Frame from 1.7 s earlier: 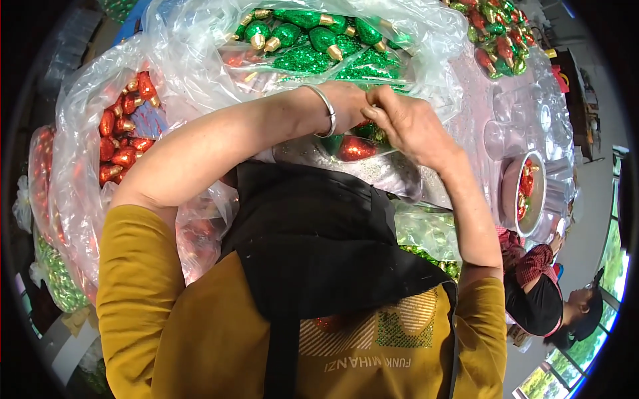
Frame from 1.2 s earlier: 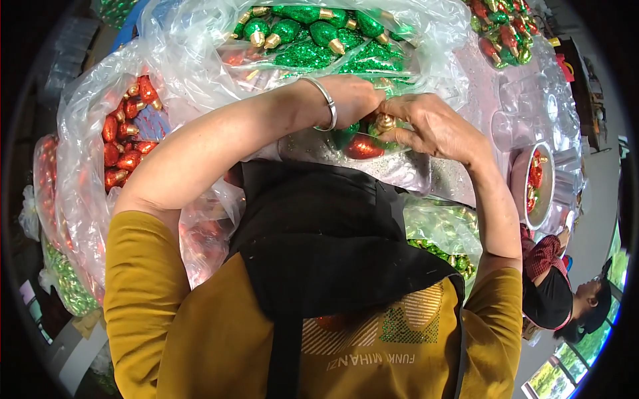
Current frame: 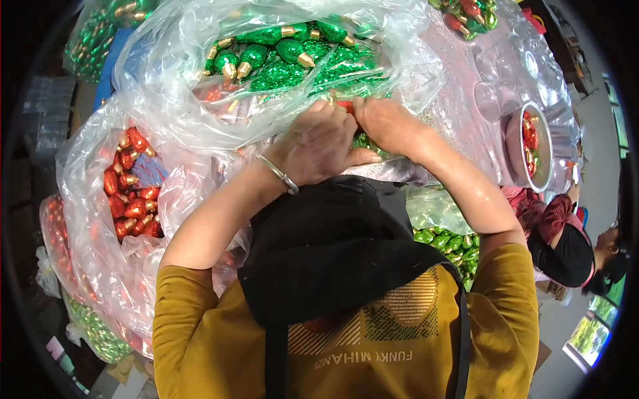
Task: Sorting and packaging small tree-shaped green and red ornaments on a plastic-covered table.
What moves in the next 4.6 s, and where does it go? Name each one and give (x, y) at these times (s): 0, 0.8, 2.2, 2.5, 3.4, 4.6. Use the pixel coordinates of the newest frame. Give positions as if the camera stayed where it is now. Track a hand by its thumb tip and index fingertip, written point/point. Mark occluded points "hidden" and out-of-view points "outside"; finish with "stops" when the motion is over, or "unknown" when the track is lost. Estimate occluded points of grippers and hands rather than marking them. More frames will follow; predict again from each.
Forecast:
red glitter ornament: (345, 107) hidden hidden (354, 117) stops
lime green glitter ornament: hidden hidden hidden hidden (438, 254) (411, 109)
left hand: (352, 144)/(349, 131) (313, 140)/(314, 129) (346, 139)/(357, 108) (348, 148)/(352, 106) (112, 165)/(108, 160) (144, 137)/(131, 136)
right hand: (366, 122)/(366, 117) (321, 102)/(342, 107) (357, 141)/(349, 130) (445, 230)/(448, 230) (446, 242)/(444, 241) (402, 100)/(412, 95)

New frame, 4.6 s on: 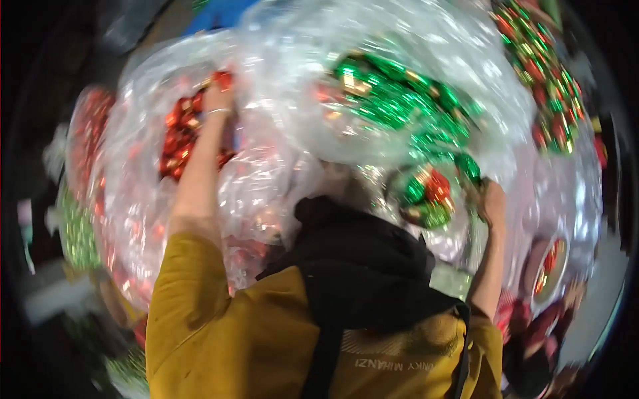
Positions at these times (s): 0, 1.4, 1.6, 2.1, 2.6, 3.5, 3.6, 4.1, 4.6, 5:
red glitter ornament: (223, 81) (428, 205) (430, 206) (433, 215) (435, 209) (434, 209) (435, 210) (431, 208) stops
dark green glitter ornament: (467, 168) (459, 178) (462, 195) (448, 195) (458, 187) (460, 200) stops
lime green glitter ornament: (473, 196) (473, 198) (483, 242) hidden hidden (465, 191) (463, 179) (452, 178) (434, 169) (429, 169)
left hand: (224, 88)/(211, 79) (406, 213)/(431, 196) (411, 208)/(429, 195) (415, 217)/(433, 211) (417, 211)/(436, 204) (418, 211)/(435, 202) (418, 212)/(433, 202) (405, 212)/(424, 203) stops
right hand: (471, 184)/(480, 183) (463, 205)/(478, 195) (467, 220)/(477, 204) (449, 206)/(462, 194) (462, 214)/(469, 211) (478, 172)/(483, 169) (479, 167)/(486, 163) (471, 160)/(477, 155) (460, 169)/(460, 161) (456, 179)/(457, 157)

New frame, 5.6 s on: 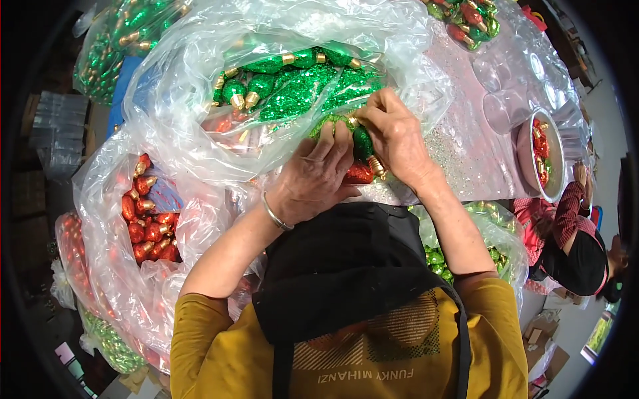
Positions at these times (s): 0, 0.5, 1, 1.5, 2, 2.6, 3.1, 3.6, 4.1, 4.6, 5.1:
clear plastic tub: (354, 162) (361, 162) (356, 160) (357, 155) (358, 159) (361, 155) (482, 98) (438, 12) hidden hidden hidden
clear plastic tub: (502, 111) (502, 111) (502, 111) (502, 111) (502, 111) (502, 111) (502, 111) (502, 111) (502, 120) (361, 168) (346, 167)
red glitter ornament: (357, 173) (356, 167) (356, 167) (356, 167) (356, 167) (356, 167) (489, 86) (436, 3) hidden hidden hidden
dark green glitter ornament: (361, 145) (369, 141) (364, 137) (369, 130) (366, 125) (371, 135) (512, 79) hidden hidden hidden hidden
lime green glitter ornament: (329, 130) (334, 130) (337, 127) (336, 122) (331, 123) (343, 125) (485, 58) hidden hidden hidden hidden
left hand: (356, 190)/(349, 136) (350, 193)/(361, 139) (348, 186)/(352, 138) (351, 174)/(351, 134) (355, 176)/(369, 133) (347, 182)/(371, 134) (310, 163)/(306, 129) (241, 179)/(234, 163) (260, 184)/(252, 166) (131, 210)/(127, 205) (149, 190)/(143, 175)
right hand: (367, 122)/(362, 115) (375, 169)/(381, 155) (372, 152)/(385, 141) (373, 157)/(385, 152) (383, 141)/(385, 132) (373, 185)/(371, 171) (503, 113)/(507, 103) (444, 15)/(449, 5) (520, 116)/(523, 114) (379, 189)/(373, 181) (390, 194)/(389, 178)

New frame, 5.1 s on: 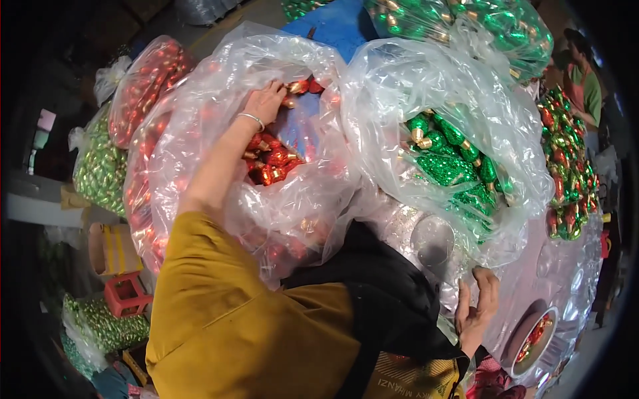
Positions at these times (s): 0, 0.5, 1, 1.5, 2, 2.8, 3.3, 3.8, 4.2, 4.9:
clear plastic tub: (431, 241) (431, 241) (431, 241) (431, 241) (431, 241) (431, 241) (439, 253) (449, 253) (451, 247) (445, 253)
red glitter ornament: hidden (297, 88) (320, 101) (357, 125) (414, 167) (465, 244) (459, 247) (459, 247) (459, 247) (452, 228)
dark green glitter ornament: hidden hidden (429, 129) (414, 120) (444, 143) (487, 225) (473, 231) (452, 254) (447, 259) (447, 259)
lime green glitter ornament: hidden hidden hidden hidden hidden (448, 274) (440, 258) (442, 253) stops
left hand: (276, 106)/(284, 91) (292, 104)/(297, 93) (412, 129)/(421, 127) (413, 110)/(412, 102) (444, 123)/(442, 112) (478, 225)/(474, 202) (457, 237)/(466, 214) (451, 247)/(465, 237) (431, 247)/(443, 238) (434, 240)/(445, 242)
right hand: (463, 282)/(474, 272) (479, 303)/(482, 301) (465, 317)/(467, 316) (397, 366)/(394, 369) (406, 343)/(415, 351) (450, 297)/(473, 291) (448, 270)/(460, 260) (450, 273)/(456, 269) (474, 282)/(477, 273) (439, 248)/(438, 240)

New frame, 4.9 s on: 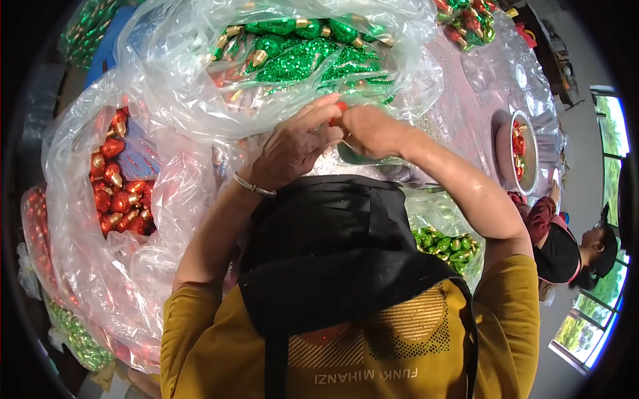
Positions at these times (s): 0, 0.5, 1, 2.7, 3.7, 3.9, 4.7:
clear plastic tub: (354, 142) (358, 134) (363, 131) (340, 142) stops
red glitter ornament: (338, 112) (350, 107) (357, 116) (321, 124) stops
red glitter ornament: hidden hidden hidden (102, 182) (145, 134) (336, 118) (355, 132)
dark green glitter ornament: hidden hidden hidden hidden (406, 82) (399, 162) (393, 197)
left hand: (330, 139)/(343, 131) (334, 138)/(342, 131) (329, 143)/(349, 137) (102, 191)/(97, 184) (150, 153)/(136, 112) (322, 143)/(340, 81) (345, 144)/(336, 130)
right hand: (348, 138)/(342, 131) (360, 144)/(359, 141) (367, 150)/(355, 130) (452, 207)/(444, 198) (408, 134)/(398, 107) (393, 194)/(384, 162) (383, 210)/(371, 182)

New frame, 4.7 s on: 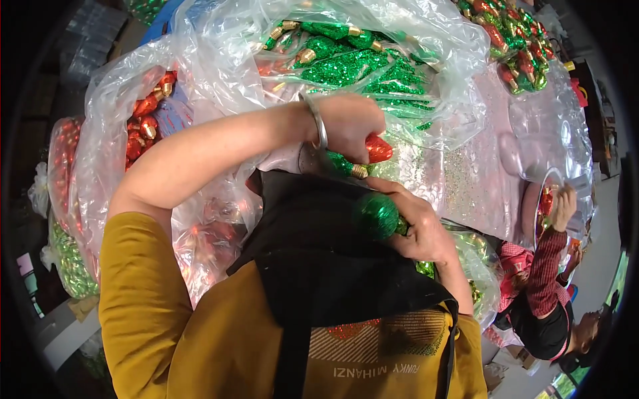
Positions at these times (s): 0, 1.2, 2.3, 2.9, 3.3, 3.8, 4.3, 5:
clear plastic tub: (351, 160) (347, 141) (361, 149) (362, 146) (373, 137) (375, 141) (379, 151) (371, 146)
red glitter ornament: (376, 149) hidden (396, 167) hidden hidden hidden (383, 160) (383, 160)
dark green glitter ornament: (377, 216) (359, 122) (367, 134) (359, 124) stops
lime green glitter ornament: hidden hidden (417, 198) (390, 121) (362, 111) (366, 123) (367, 137) (397, 150)
left hand: (363, 158)/(359, 142) (384, 188)/(400, 178) (372, 186)/(381, 168) (374, 188)/(380, 173) (389, 178)/(395, 176) (362, 191)/(376, 178) (364, 131)/(383, 112) (359, 161)/(382, 115)
right hand: (382, 230)/(378, 200) (379, 151)/(386, 150) (422, 156)/(415, 164) (389, 126)/(397, 102) (386, 146)/(365, 116) (376, 142)/(362, 122) (397, 154)/(391, 144) (474, 228)/(472, 219)

